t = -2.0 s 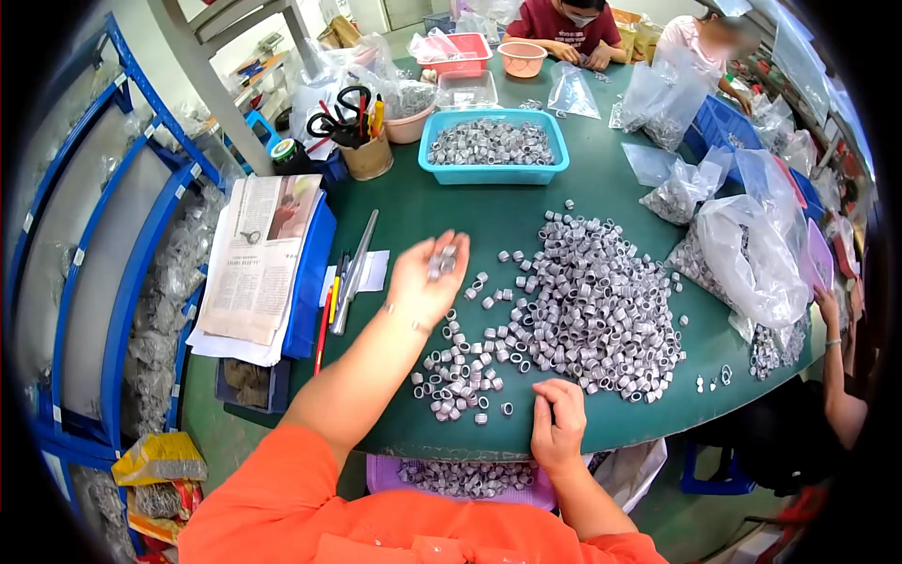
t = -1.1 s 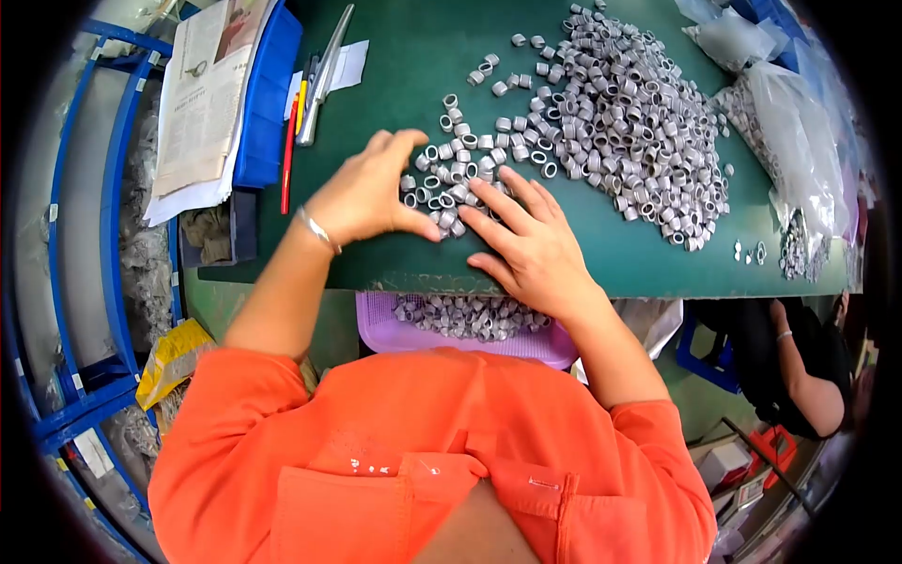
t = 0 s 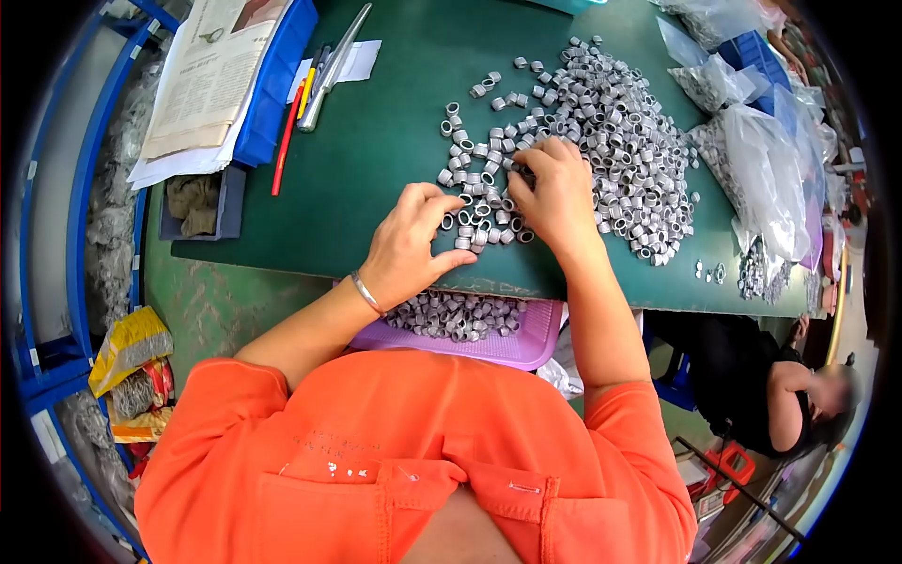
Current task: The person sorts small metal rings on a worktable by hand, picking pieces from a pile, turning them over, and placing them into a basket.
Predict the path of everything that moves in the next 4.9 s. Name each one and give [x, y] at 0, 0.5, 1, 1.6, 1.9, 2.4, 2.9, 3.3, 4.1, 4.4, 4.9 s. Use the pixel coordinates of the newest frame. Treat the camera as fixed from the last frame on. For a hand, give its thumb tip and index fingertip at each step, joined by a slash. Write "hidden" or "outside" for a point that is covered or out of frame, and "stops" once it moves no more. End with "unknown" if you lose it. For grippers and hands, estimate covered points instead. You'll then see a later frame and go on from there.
small metal ring: hidden [479, 236] [446, 212] hidden hidden hidden hidden hidden hidden hidden hidden
small metal ring: hidden hidden hidden hidden hidden [525, 236] [508, 259] [496, 271] hidden hidden hidden
left hand: [467, 254]/[459, 204] [467, 243]/[471, 219] [439, 220]/[447, 202] outside outside [481, 191]/[488, 166] [483, 278]/[486, 251] [484, 278]/[490, 261] [457, 258]/[462, 239] [450, 255]/[444, 192] [441, 237]/[448, 200]
right hand: [519, 174]/[520, 162] [489, 248]/[493, 228] [536, 232]/[538, 213] [544, 234]/[549, 222] [549, 236]/[548, 222] [529, 247]/[535, 233] [508, 273]/[512, 251] [499, 288]/[515, 253] [545, 246]/[550, 230] [508, 245]/[525, 209] [460, 249]/[482, 194]

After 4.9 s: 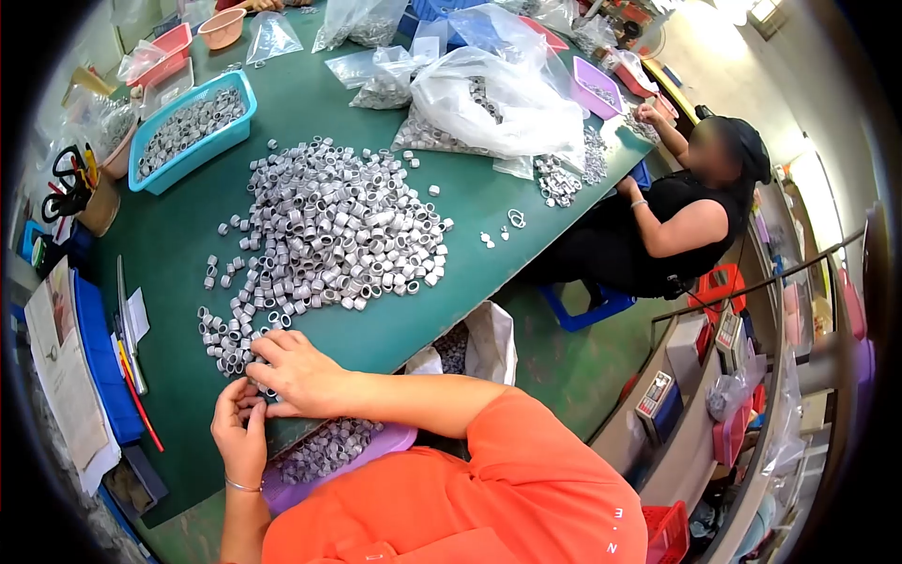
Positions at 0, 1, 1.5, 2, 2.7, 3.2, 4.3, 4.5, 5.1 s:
purple plastic basket: [335, 455] [335, 455] [335, 455] [335, 455] [335, 455] [335, 455] [335, 455] [335, 455] [353, 445]
right hand: [274, 411]/[249, 368] [271, 388]/[259, 373] [296, 363]/[289, 348] [297, 360]/[294, 346] [291, 398]/[275, 376] [290, 401]/[270, 374] [332, 391]/[318, 380] [384, 373]/[381, 363] [432, 384]/[407, 384]

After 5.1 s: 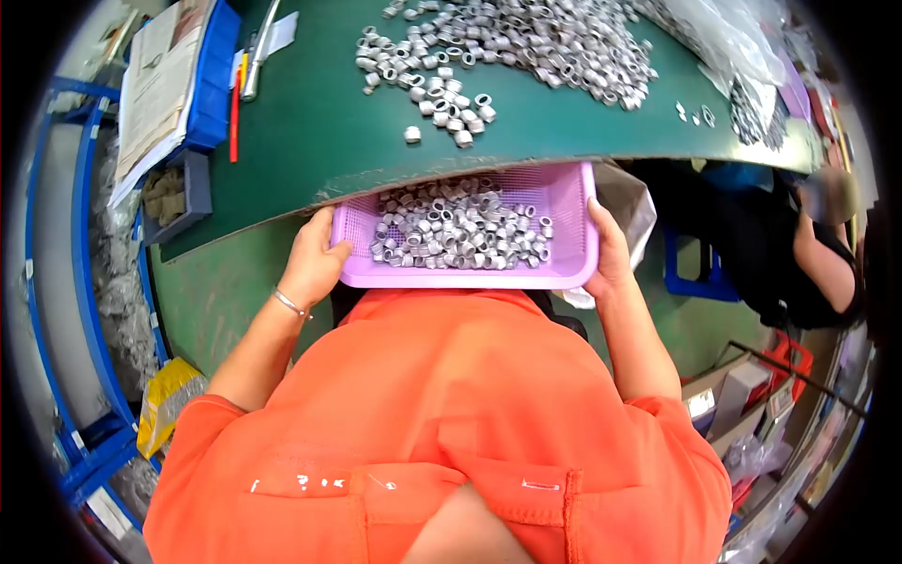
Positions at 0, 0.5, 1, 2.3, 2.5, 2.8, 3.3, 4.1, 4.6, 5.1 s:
purple plastic basket: [465, 228] [660, 288] [668, 264] [591, 247] [472, 243] [432, 242] stops
white woven sack: [624, 214] [584, 200] [579, 234] [587, 187] [589, 173] stops
small metal ring: [413, 134] [413, 134] [413, 134] [413, 134] [413, 134] [413, 134] [421, 138] [441, 162] [434, 166] [429, 166]
small metal ring: hidden hidden hidden hidden hidden hidden [463, 128] [456, 160] [448, 167] [463, 161]
left hand: [348, 244]/[347, 205] [564, 232]/[577, 221] [546, 247]/[554, 228] [490, 219]/[501, 169] [365, 273]/[347, 219] [331, 292]/[300, 255] [421, 146]/[415, 121] [427, 170]/[422, 149] [428, 179]/[425, 149] [399, 159]/[419, 169]
right hand: [588, 202]/[554, 197] [695, 374]/[696, 342] [684, 332]/[709, 309] [677, 308]/[662, 284] [576, 236]/[580, 240] [496, 129]/[497, 103] [477, 143]/[470, 121] [461, 171]/[464, 141] [454, 181]/[450, 152] [475, 151]/[450, 154]

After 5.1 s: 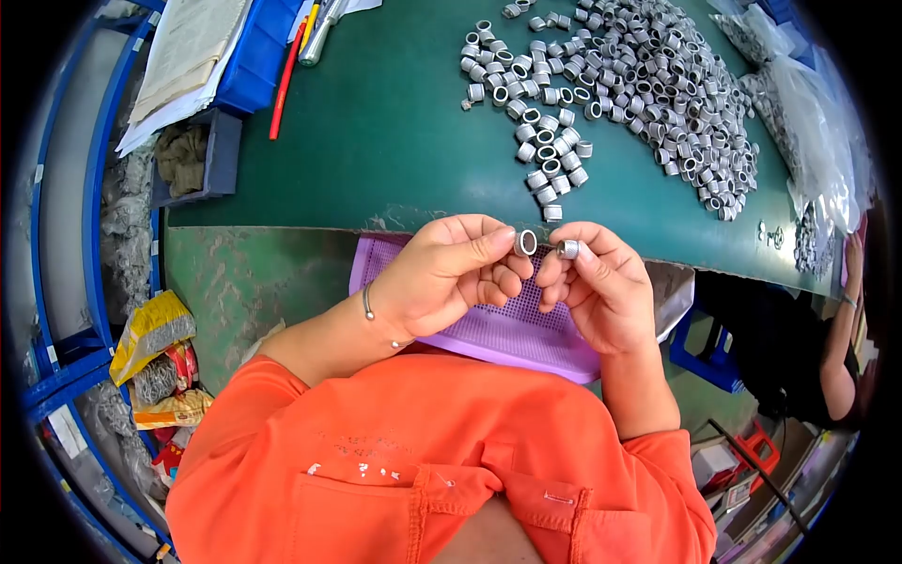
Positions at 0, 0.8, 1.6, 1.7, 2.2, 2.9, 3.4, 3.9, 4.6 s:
small metal ring: hidden [540, 218] [513, 244] hidden hidden hidden hidden hidden hidden
small metal ring: hidden [573, 229] [549, 264] hidden hidden hidden hidden hidden hidden
small metal ring: hidden hidden [546, 199] [546, 199] [521, 222] hidden hidden hidden hidden
small metal ring: hidden hidden hidden hidden hidden [539, 176] [540, 199] [530, 210] [511, 186]
small metal ring: hidden hidden hidden hidden hidden [582, 174] [587, 201] [587, 218] hidden
left hand: [497, 224]/[515, 242] [526, 225]/[542, 198] [512, 246]/[521, 212] [508, 237]/[518, 211] [497, 215]/[514, 207] [518, 273]/[526, 254] [532, 201]/[536, 183] [513, 214]/[526, 191] [497, 191]/[508, 169]
right hand: [585, 243]/[555, 234] [571, 243]/[573, 217] [572, 264]/[571, 250] [571, 239]/[568, 225] [571, 234]/[561, 203] [579, 256]/[576, 251] [579, 211]/[582, 179] [606, 219]/[589, 199] [561, 191]/[569, 177]

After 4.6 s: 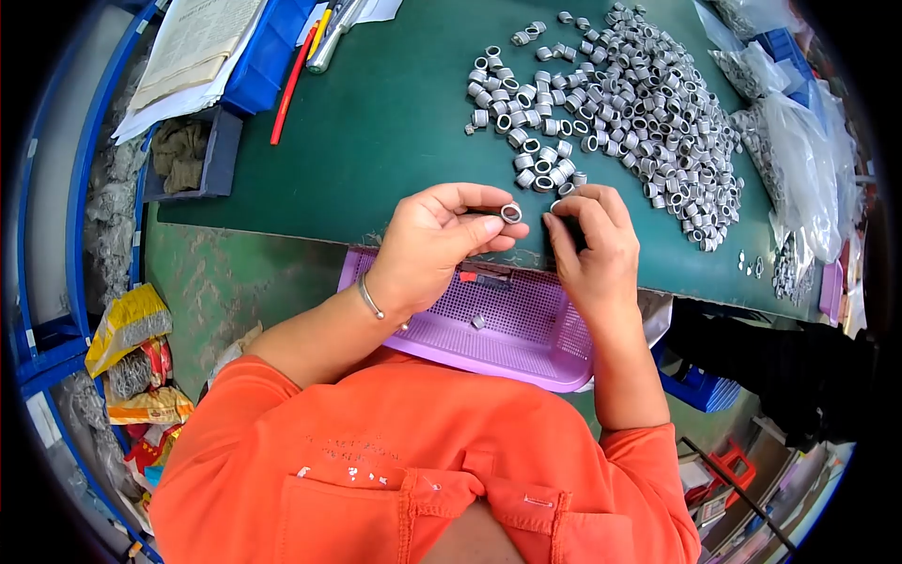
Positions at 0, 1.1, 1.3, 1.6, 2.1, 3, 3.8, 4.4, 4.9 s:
small metal ring: [510, 214] [508, 215] [508, 218] [509, 226] [508, 218] [520, 239] [516, 240] [516, 231] [513, 223]
small metal ring: hidden [570, 196] [572, 196] [560, 221] [548, 254] hidden hidden hidden hidden
left hand: [496, 218]/[507, 196] [505, 221]/[508, 201] [512, 235]/[511, 199] [513, 239]/[511, 197] [510, 234]/[511, 203] [517, 252]/[517, 215] [495, 229]/[512, 226] [486, 216]/[509, 216] [485, 211]/[508, 215]
right hand: [555, 220]/[563, 207] [557, 284]/[550, 271] [569, 207]/[576, 186] [570, 229]/[572, 206] [559, 260]/[560, 247] [538, 259]/[545, 225] [558, 245]/[540, 226] [559, 249]/[535, 234] [540, 248]/[530, 224]

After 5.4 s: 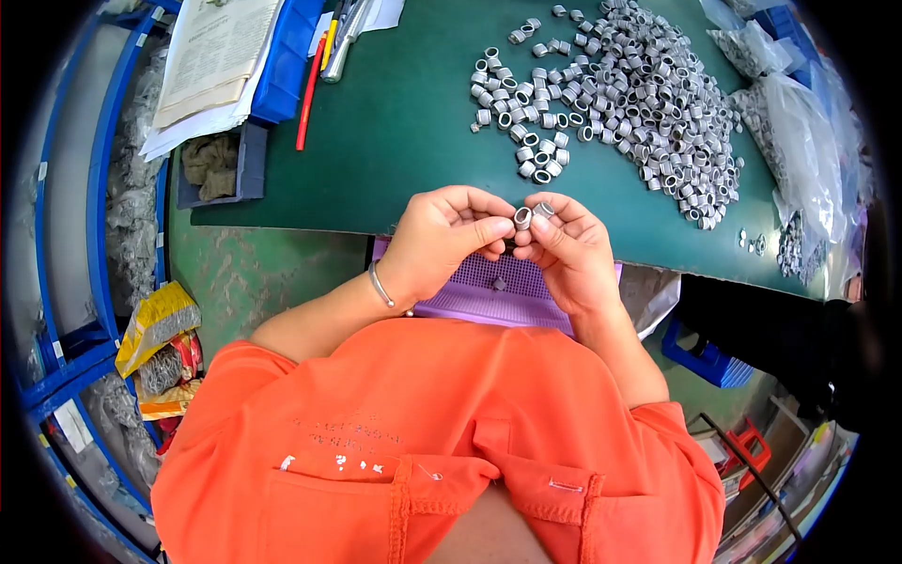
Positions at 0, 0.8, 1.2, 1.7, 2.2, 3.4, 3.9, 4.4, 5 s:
small metal ring: [523, 217] [521, 230] [522, 225] [444, 177] [445, 182] [448, 192] stops
small metal ring: [543, 211] [547, 231] [549, 234] [543, 184] [551, 196] stops
small metal ring: hidden hidden hidden hidden hidden hidden [554, 157] [562, 206] hidden
left hand: [504, 224]/[508, 210] [509, 241]/[516, 219] [511, 232]/[521, 211] [472, 178]/[473, 169] [472, 184]/[473, 175] [473, 189]/[474, 179] stops
right hand: [538, 216]/[528, 198] [533, 237]/[535, 212] [531, 240]/[541, 215] [541, 194]/[550, 173] [555, 206]/[561, 191] [572, 224]/[556, 222] [559, 167]/[562, 147] [568, 214]/[561, 196] [566, 152]/[567, 133]

